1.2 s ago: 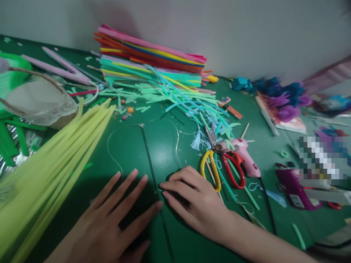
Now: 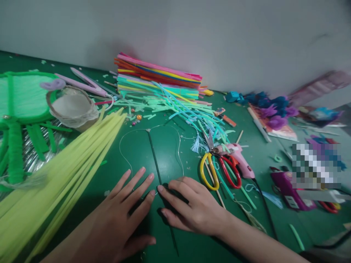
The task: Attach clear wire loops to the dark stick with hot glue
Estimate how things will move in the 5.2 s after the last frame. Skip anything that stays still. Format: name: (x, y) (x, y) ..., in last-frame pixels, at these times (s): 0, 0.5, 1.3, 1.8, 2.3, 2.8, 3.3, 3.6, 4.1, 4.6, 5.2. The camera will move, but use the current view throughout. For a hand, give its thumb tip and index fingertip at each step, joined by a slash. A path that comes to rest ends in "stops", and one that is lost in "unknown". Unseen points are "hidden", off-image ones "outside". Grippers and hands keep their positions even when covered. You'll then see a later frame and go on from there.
left hand: (150, 232)/(157, 195) (151, 231)/(157, 195) (149, 231)/(156, 196) (150, 230)/(156, 195) (149, 230)/(157, 196) (149, 229)/(157, 195) (149, 227)/(157, 194) (144, 207)/(152, 188) (129, 191)/(138, 182) (153, 197)/(152, 188) (161, 191)/(160, 189)
right hand: (164, 210)/(160, 189) (163, 212)/(161, 188) (164, 210)/(162, 188) (162, 211)/(161, 189) (161, 211)/(161, 189) (167, 204)/(164, 185) (175, 188)/(169, 178) (171, 200)/(175, 190) (173, 209)/(167, 214) (169, 188)/(165, 185) (166, 190)/(164, 185)

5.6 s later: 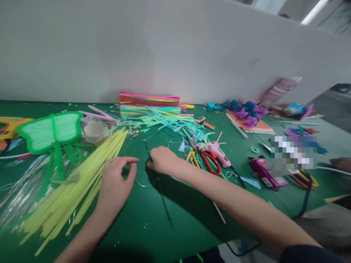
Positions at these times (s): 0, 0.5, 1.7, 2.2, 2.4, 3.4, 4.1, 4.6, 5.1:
left hand: (137, 164)/(139, 162) (130, 161)/(132, 156) (150, 176)/(151, 176) (155, 180)/(155, 179) (155, 180)/(155, 180) (143, 189)/(142, 182) (146, 209)/(151, 197) (152, 201)/(148, 186) (151, 200)/(154, 185)
right hand: (147, 163)/(152, 161) (147, 164)/(151, 158) (161, 168)/(159, 168) (176, 182)/(171, 180) (176, 184)/(171, 182) (160, 180)/(161, 181) (166, 205)/(171, 202) (167, 204)/(168, 206) (168, 202)/(168, 205)

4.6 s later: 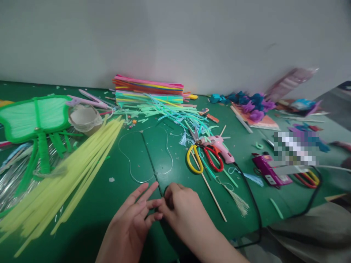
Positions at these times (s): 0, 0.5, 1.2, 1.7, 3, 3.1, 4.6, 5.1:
pink hot glue gun: (219, 145) (219, 145) (219, 145) (219, 145) (219, 145) (219, 145) (246, 130) (200, 126)
dark stick with clear wire loops: (155, 174) (161, 172) (154, 156) (158, 146) (168, 149) (167, 148) (148, 149) (158, 145)
left hand: (148, 199)/(145, 181) (148, 198)/(151, 180) (162, 177)/(165, 179) (167, 178)/(165, 177) (180, 182)/(178, 185) (179, 181)/(176, 184) (158, 165)/(147, 154) (164, 162)/(156, 153)
right hand: (165, 200)/(165, 203) (166, 199)/(166, 202) (162, 195)/(160, 199) (169, 167)/(163, 161) (172, 161)/(170, 169) (172, 163)/(167, 168) (232, 138)/(242, 136) (199, 135)/(205, 126)

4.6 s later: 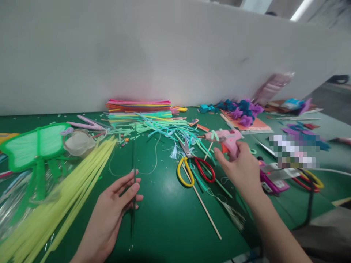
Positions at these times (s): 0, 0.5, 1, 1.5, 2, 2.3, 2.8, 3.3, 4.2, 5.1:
pink hot glue gun: (228, 140) (181, 141) (174, 147) (172, 149) (173, 149) (170, 149) (171, 149) (171, 148) (172, 148) (170, 150)
dark stick with clear wire loops: (134, 168) (145, 162) stops
left hand: (142, 183)/(135, 172) (149, 179)/(145, 170) (150, 179)/(144, 170) (149, 179)/(145, 170) (148, 178)/(144, 170) stops
right hand: (215, 149)/(226, 146) (181, 150)/(186, 140) (179, 157)/(179, 146) (178, 157)/(177, 147) (179, 158)/(177, 148) (177, 158)/(176, 148) (178, 157)/(177, 148) stops

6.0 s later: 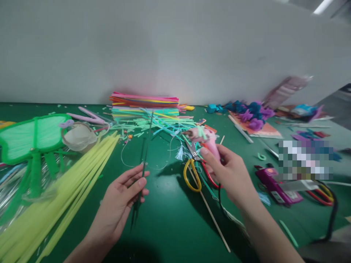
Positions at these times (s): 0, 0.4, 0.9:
pink hot glue gun: (207, 142) (234, 160) (236, 162)
dark stick with clear wire loops: (145, 159) (144, 153) (152, 152)
left hand: (148, 178)/(143, 166) (146, 181)/(141, 168) (148, 186)/(143, 173)
right hand: (201, 149)/(204, 156) (230, 162)/(239, 166) (208, 175)/(208, 169)

